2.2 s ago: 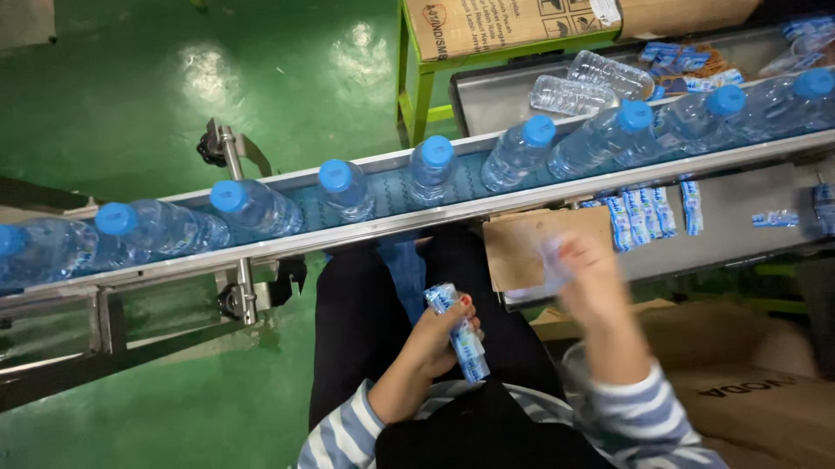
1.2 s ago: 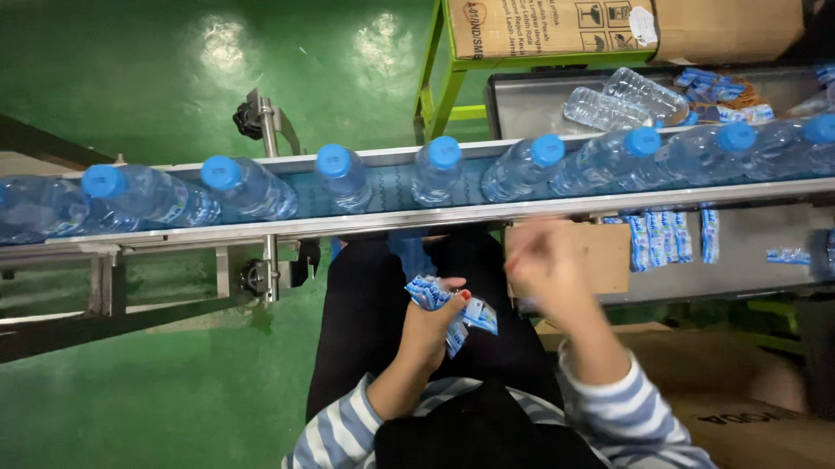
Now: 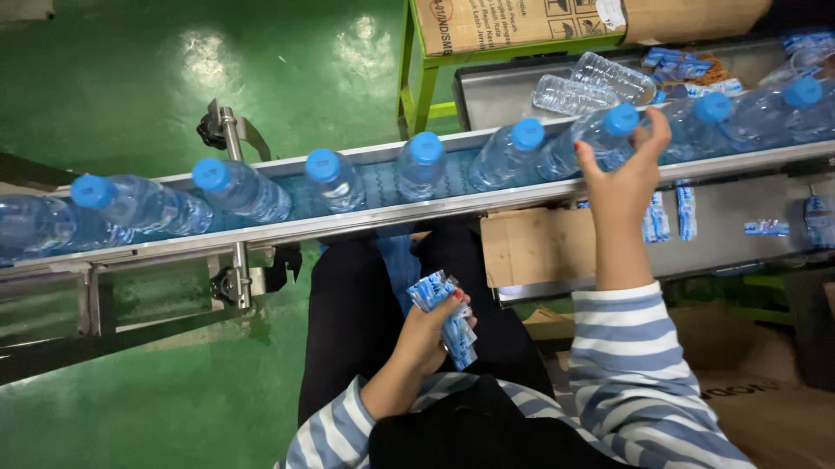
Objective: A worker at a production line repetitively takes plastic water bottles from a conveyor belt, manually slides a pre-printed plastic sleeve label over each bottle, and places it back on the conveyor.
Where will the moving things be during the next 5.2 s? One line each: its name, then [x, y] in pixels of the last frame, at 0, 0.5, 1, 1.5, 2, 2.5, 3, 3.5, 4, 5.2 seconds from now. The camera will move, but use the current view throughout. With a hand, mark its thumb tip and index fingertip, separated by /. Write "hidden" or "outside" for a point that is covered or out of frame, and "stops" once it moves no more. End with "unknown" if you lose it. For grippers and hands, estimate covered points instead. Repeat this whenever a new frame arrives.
bundle of blue sleeve labels: [446, 317] [432, 309] [443, 314] [456, 336] [455, 330] [453, 331] [455, 342] [442, 353] [430, 368] [434, 365]
blue sleeve label: hidden hidden hidden [742, 177] [813, 94] [723, 116] hidden hidden hidden hidden
left hand: [463, 290]/[461, 291] [455, 287]/[448, 288] [467, 292]/[456, 299] [467, 302]/[468, 305] [468, 299]/[467, 301] [467, 302]/[464, 302] [475, 328]/[478, 324] [480, 355]/[474, 333] [475, 371]/[490, 365] [425, 323]/[432, 323]
right hand: [582, 146]/[654, 109] [500, 269]/[528, 223] [461, 313]/[460, 301] [783, 157]/[772, 172] [815, 77]/[828, 67] [704, 107]/[771, 80] [619, 153]/[736, 111] [486, 358]/[449, 307] [443, 370]/[437, 341] [464, 367]/[462, 358]

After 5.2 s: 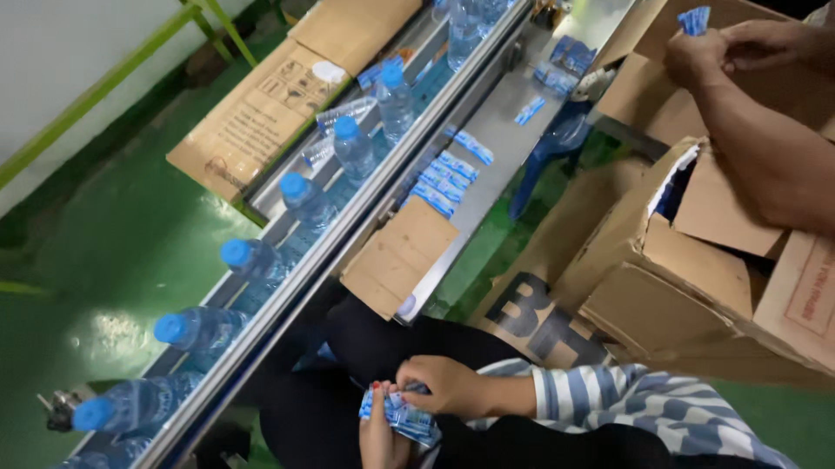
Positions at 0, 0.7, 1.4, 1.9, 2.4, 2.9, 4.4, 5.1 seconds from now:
bundle of blue sleeve labels: [399, 414] [401, 429] [377, 415] [375, 398] [347, 397] [377, 374] [377, 380] [359, 393]
blue sleeve label: hidden hidden [315, 159] [273, 240] hidden hidden hidden hidden
blue sleeve label: hidden hidden hidden [387, 371] [366, 370] [384, 306] hidden hidden
left hand: [376, 387]/[384, 381] [378, 401]/[388, 402] [348, 398]/[358, 379] [350, 371]/[361, 360] [344, 366]/[346, 364] [352, 345]/[364, 338] [344, 351]/[360, 342] [343, 367]/[347, 360]
right hand: [405, 397]/[400, 391] [417, 417]/[410, 411] [328, 162]/[333, 171] [274, 250]/[254, 201] [356, 404]/[341, 360] [383, 289]/[388, 290] [398, 312]/[398, 310] [307, 263]/[318, 199]

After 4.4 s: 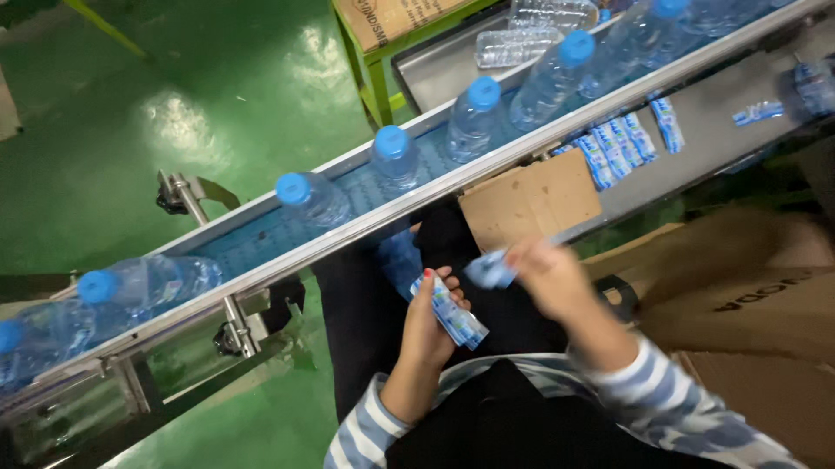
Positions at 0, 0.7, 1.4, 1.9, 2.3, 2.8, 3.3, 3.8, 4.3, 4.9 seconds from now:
bundle of blue sleeve labels: [451, 313] [429, 315] [442, 308] [428, 308] [420, 312] [385, 317] [407, 314] [388, 318] [417, 322] [400, 315]
blue sleeve label: hidden hidden [468, 283] [422, 142] hidden hidden hidden hidden hidden hidden
blue sleeve label: hidden hidden hidden hidden hidden hidden hidden hidden [447, 279] [403, 165]
left hand: [433, 270]/[449, 269] [426, 284]/[428, 278] [435, 272]/[444, 277] [411, 281]/[425, 272] [405, 282]/[418, 277] [378, 290]/[380, 287] [390, 292]/[401, 278] [383, 302]/[386, 292] [423, 297]/[417, 297] [398, 295]/[406, 288]
right hand: [505, 262]/[505, 260] [467, 176]/[514, 109] [476, 279]/[474, 279] [420, 163]/[439, 105] [375, 158]/[380, 128] [359, 281]/[376, 245] [480, 135]/[487, 154] [373, 229]/[402, 154] [462, 267]/[459, 269] [392, 182]/[411, 117]

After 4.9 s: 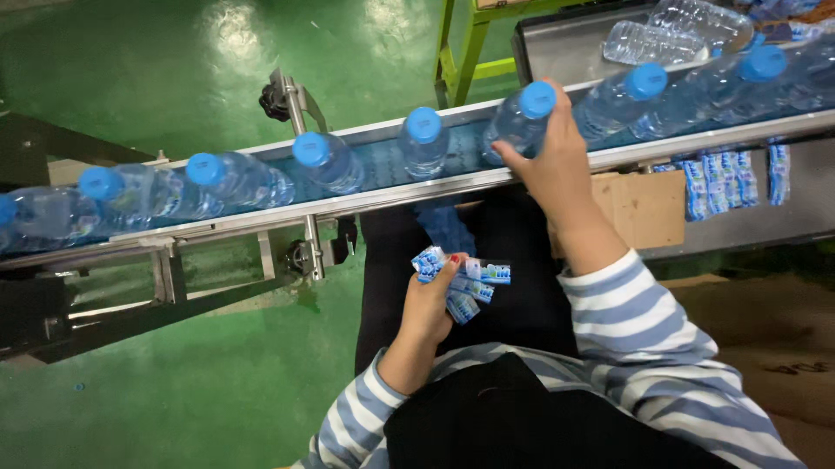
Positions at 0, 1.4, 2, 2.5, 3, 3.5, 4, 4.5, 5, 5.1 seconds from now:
bundle of blue sleeve labels: [451, 281] [434, 272] [461, 278] [440, 275] [459, 278] [455, 280] [441, 279] [473, 276] [447, 272] [446, 270]
blue sleeve label: hidden hidden hidden hidden [597, 169] [511, 114] hidden hidden hidden hidden
left hand: [456, 261]/[463, 257] [436, 246]/[437, 238] [462, 255]/[474, 243] [448, 248]/[450, 246] [454, 242]/[464, 246] [454, 252]/[466, 248] [445, 253]/[445, 248] [468, 249]/[480, 241] [454, 247]/[454, 242] [454, 245]/[451, 242]
right hand: [496, 146]/[547, 82] [489, 212]/[514, 152] [624, 109]/[622, 120] [477, 221]/[508, 165] [618, 169]/[612, 173] [498, 128]/[539, 74] [447, 198]/[491, 118] [622, 129]/[617, 142] [497, 194]/[521, 182] [463, 276]/[476, 253]

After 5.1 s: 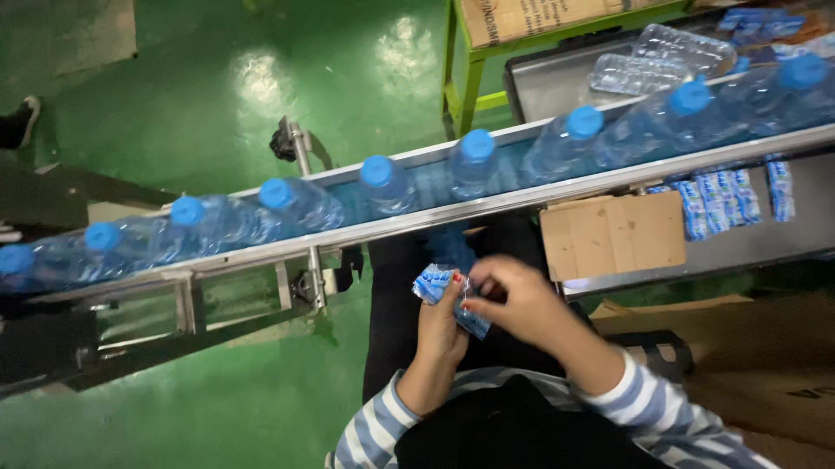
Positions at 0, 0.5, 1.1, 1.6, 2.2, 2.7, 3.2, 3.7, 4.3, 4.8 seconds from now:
bundle of blue sleeve labels: [450, 298] [483, 310] [484, 307] [476, 303] [510, 329] [502, 330] [504, 329] [515, 326] [531, 333] [517, 340]
blue sleeve label: hidden [750, 115] [599, 138] hidden hidden hidden hidden hidden hidden hidden
blue sleeve label: hidden hidden hidden hidden [677, 197] outside hidden hidden hidden hidden
left hand: [457, 275]/[455, 271] [479, 279]/[485, 279] [476, 286]/[492, 279] [486, 282]/[489, 279] [520, 301]/[521, 304] [513, 305]/[516, 310] [516, 307]/[519, 309] [522, 308]/[528, 307] [573, 337]/[540, 278] [586, 370]/[575, 301]
right hand: [463, 305]/[475, 282] [762, 124]/[764, 128] [584, 135]/[653, 85] [504, 304]/[516, 271] [702, 210]/[704, 216] outside outside outside [557, 335]/[523, 293] [533, 345]/[525, 319]

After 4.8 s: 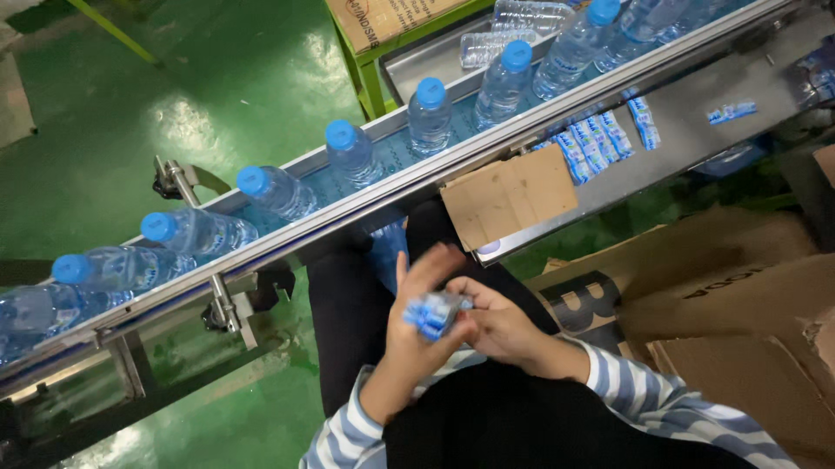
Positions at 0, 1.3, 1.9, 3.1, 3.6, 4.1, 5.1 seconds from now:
bundle of blue sleeve labels: [433, 314] [433, 289] [428, 298] [373, 296] [420, 294] stops
left hand: [480, 322]/[458, 263] [410, 258]/[422, 258] [409, 278]/[432, 275] [378, 274]/[379, 271] [422, 275]/[422, 271] [432, 264]/[437, 260] [414, 263]/[428, 258]
right hand: [460, 315]/[450, 293] [462, 299]/[458, 282] [480, 281]/[479, 272] [390, 171]/[423, 98] [434, 287]/[436, 281] [515, 240]/[512, 245] [459, 164]/[502, 98]

